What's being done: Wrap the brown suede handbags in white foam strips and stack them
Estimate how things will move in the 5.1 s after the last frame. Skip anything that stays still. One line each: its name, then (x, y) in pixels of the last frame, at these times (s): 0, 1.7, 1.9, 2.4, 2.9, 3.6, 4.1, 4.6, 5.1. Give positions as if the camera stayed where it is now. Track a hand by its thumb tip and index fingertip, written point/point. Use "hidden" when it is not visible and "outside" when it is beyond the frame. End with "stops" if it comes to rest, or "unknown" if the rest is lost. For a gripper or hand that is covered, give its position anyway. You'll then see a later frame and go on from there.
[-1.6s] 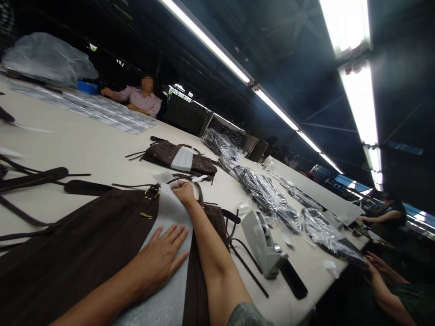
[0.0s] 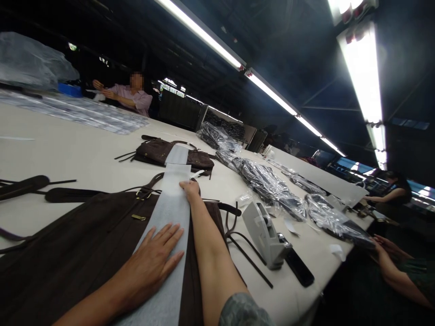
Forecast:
white foam strip: (163, 244) (163, 231) (166, 230) (160, 239) (155, 244) (156, 245) (155, 248) stops
left hand: (181, 253)/(183, 232) (168, 235)/(168, 224) (168, 236)/(168, 223) (171, 236)/(170, 223) (135, 217)/(140, 215) (156, 224)/(150, 226) (160, 230)/(149, 229) (162, 226)/(151, 223) (155, 229)/(145, 228)
right hand: (180, 183)/(181, 184) (185, 153)/(184, 158) (184, 159)/(183, 163) (180, 219)/(172, 214) (175, 235)/(168, 227) (188, 222)/(186, 232) (183, 222)/(185, 227) (176, 220)/(180, 222) (184, 218)/(184, 214)

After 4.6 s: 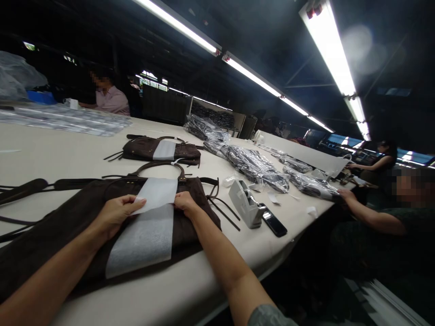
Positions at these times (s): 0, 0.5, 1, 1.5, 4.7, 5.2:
white foam strip: (150, 222) (151, 223) (152, 222) (152, 222) (156, 218) (155, 204)
left hand: (151, 202)/(143, 203) (147, 207)/(140, 208) (147, 210)/(141, 212) (150, 212)/(140, 215) (165, 225)/(170, 211) (165, 228)/(168, 212)
right hand: (167, 201)/(170, 201) (174, 199)/(173, 196) (175, 200)/(175, 198) (181, 191)/(180, 191) (172, 162)/(176, 163) (158, 165)/(161, 168)

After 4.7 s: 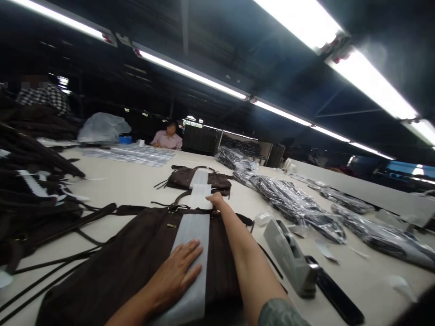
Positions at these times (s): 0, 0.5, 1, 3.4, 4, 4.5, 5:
white foam strip: (189, 254) (190, 238) (188, 258) hidden hidden (191, 260) (184, 263)
piece of clear tape: hidden hidden hidden hidden (314, 260) (312, 299) (186, 260)
right hand: (207, 192)/(210, 194) (195, 195)/(197, 198) unknown

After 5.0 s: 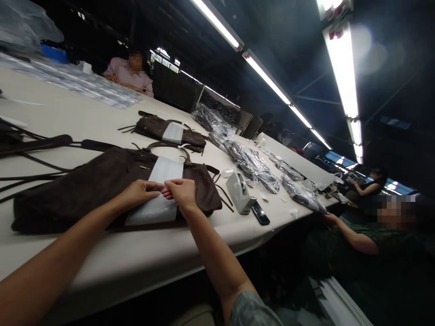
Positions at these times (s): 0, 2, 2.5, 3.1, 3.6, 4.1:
piece of clear tape: hidden hidden (255, 197) (167, 195) (155, 191) (154, 194)

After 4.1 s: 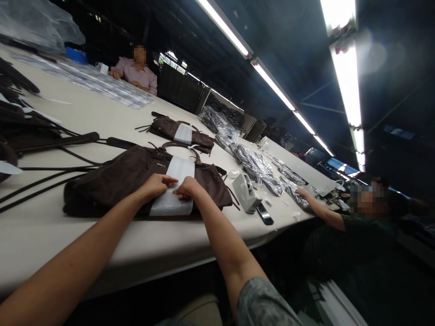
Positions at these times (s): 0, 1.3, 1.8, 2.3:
right hand: (173, 195)/(177, 193) (260, 190)/(258, 196) (262, 189)/(262, 193) unknown

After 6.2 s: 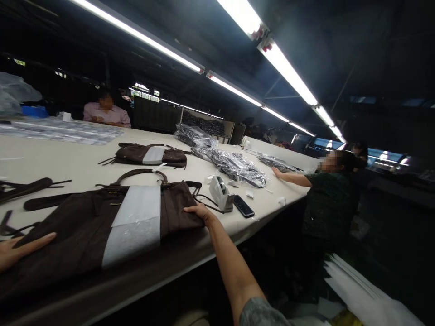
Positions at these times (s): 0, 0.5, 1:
brown suede handbag: (112, 231) (111, 233) (129, 245)
piece of clear tape: (135, 226) (138, 226) (145, 232)
piece of clear tape: (134, 233) (136, 232) (147, 237)

